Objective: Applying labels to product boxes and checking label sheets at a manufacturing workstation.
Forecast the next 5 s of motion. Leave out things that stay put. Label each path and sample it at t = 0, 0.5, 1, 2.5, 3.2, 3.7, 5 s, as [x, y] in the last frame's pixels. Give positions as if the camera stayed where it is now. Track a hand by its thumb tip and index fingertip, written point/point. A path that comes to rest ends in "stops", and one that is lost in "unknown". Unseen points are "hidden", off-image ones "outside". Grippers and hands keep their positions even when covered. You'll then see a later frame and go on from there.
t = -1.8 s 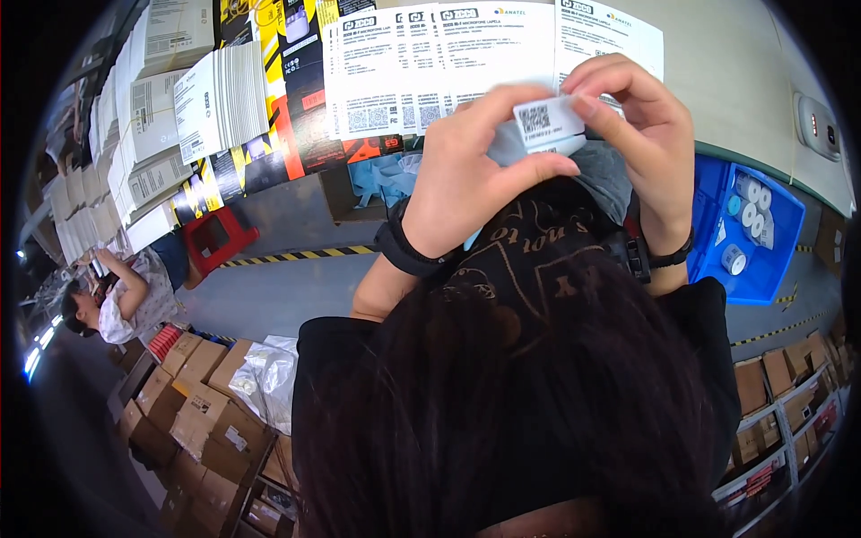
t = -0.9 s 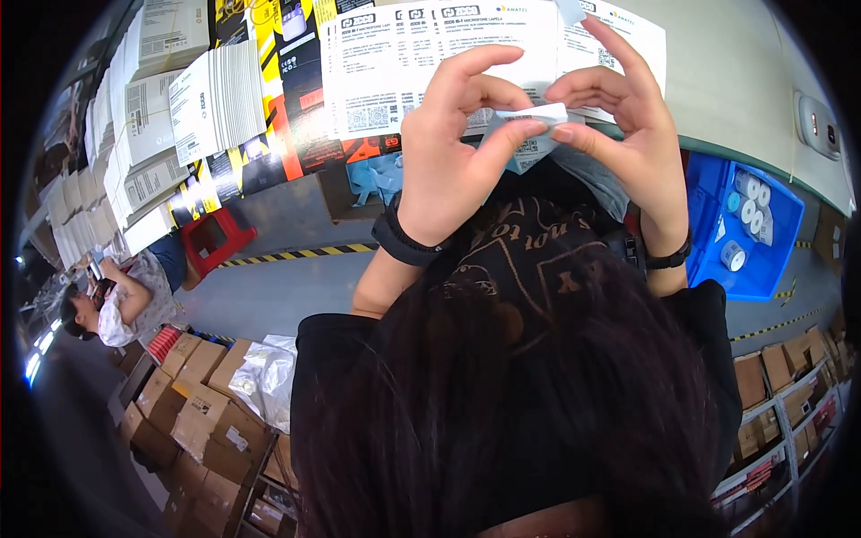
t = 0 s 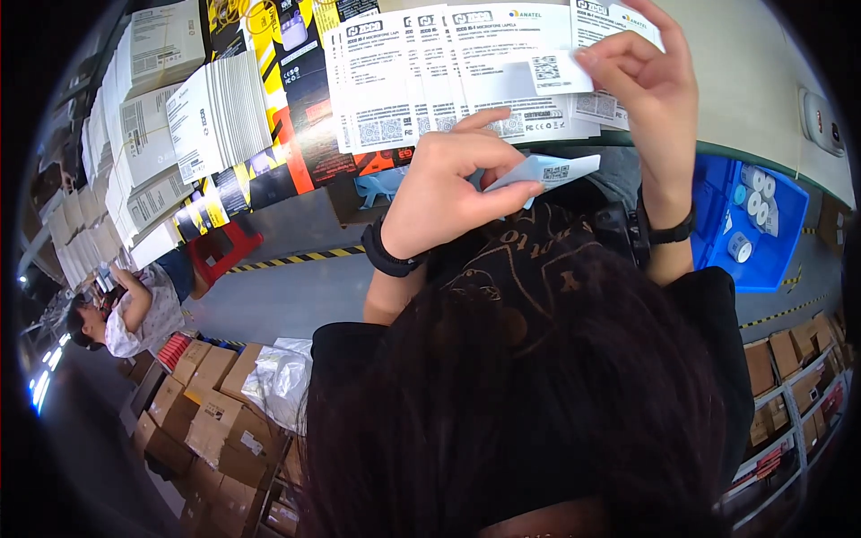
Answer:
blue label backing strip: [541, 172] [533, 169] [533, 169] [516, 180] [518, 180] [517, 181] [516, 191]
white QR code sticker: [600, 7] hidden hidden hidden [520, 75] stops
white QR code sticker: [558, 71] [525, 75] [523, 73] hidden hidden hidden hidden
white QR code sticker: [568, 168] [559, 166] [559, 166] [538, 177] [539, 176] [538, 177] [538, 187]
flat white printed box sleeve: [511, 70] [511, 70] [511, 70] [559, 59] [585, 45] stops
left hand: [532, 180]/[516, 175] [526, 177]/[502, 175] [527, 178]/[503, 175] [505, 189]/[473, 193] [507, 193]/[488, 189] [506, 193]/[484, 190] [504, 203]/[486, 200]
right hand: [617, 91]/[647, 14] [550, 64]/outside [568, 79]/[614, 19] [531, 132]/[513, 58] [545, 66]/[545, 61] [540, 69]/[540, 60] [537, 63]/[557, 40]

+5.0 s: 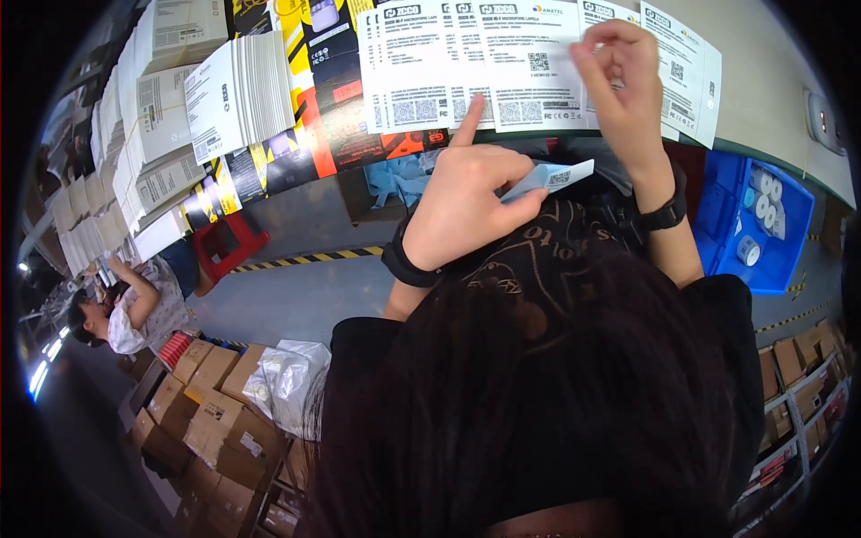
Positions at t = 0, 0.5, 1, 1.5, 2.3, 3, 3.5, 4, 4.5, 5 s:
blue label backing strip: [546, 179] [542, 175] [538, 139] [541, 130] [546, 137] [523, 163] [526, 154] stops
white QR code sticker: [568, 175] [562, 171] [552, 128] [558, 103] [550, 38] [559, 15] [547, 18] stops
white QR code sticker: hidden hidden hidden [563, 131] [551, 108] [553, 71] [527, 63] stops
flat white printed box sleeve: [612, 27] [629, 46] [630, 39] stops
flat white printed box sleeve: [533, 65] [580, 66] [576, 107] stops
left hand: [534, 190]/[516, 187] [532, 190]/[514, 185] [562, 141]/[547, 72] [568, 127]/[554, 84] [558, 122]/[541, 110] [544, 153]/[528, 149] [550, 159]/[527, 155] [545, 153]/[529, 155] unknown
right hand: [567, 55]/[585, 35] [584, 116]/[564, 49] [576, 145]/[575, 128] [596, 97]/[589, 80] [577, 113]/[575, 50] [579, 61]/[589, 22] [546, 60]/[569, 29] [543, 60]/[570, 25] [545, 60]/[570, 27] [549, 60]/[575, 22]

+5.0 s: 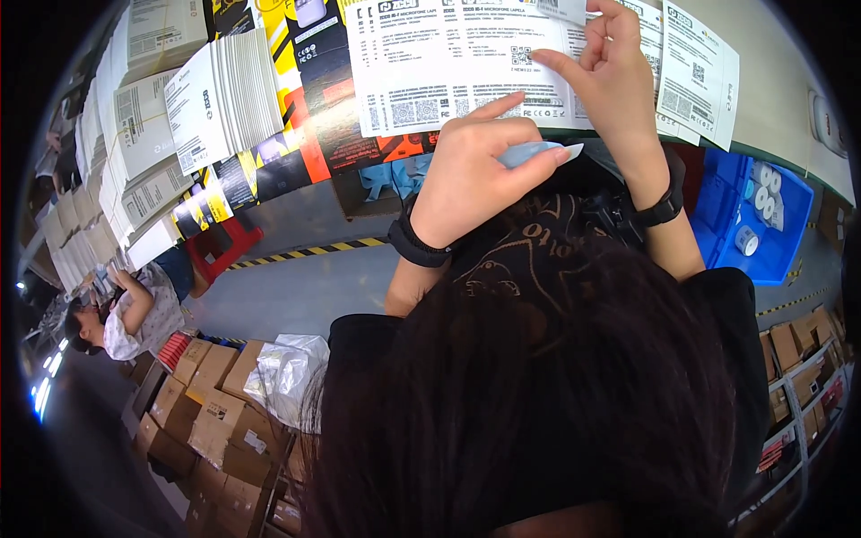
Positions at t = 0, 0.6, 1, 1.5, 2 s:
blue label backing strip: [535, 153] [501, 161] [501, 161] [507, 165] [508, 166]
white QR code sticker: [558, 8] [433, 23] [559, 14] [514, 52] [514, 55]
flat white printed box sleeve: [507, 56] [514, 59] [577, 66] [576, 21] [576, 21]
left hand: [559, 161]/[537, 152] [518, 155]/[498, 159] [523, 156]/[500, 163] [528, 159]/[502, 167] [528, 162]/[501, 169]
right hand: [555, 54]/[585, 15] [498, 93]/[474, 28] [566, 95]/[557, 32] [537, 54]/[540, 54] [534, 53]/[540, 57]

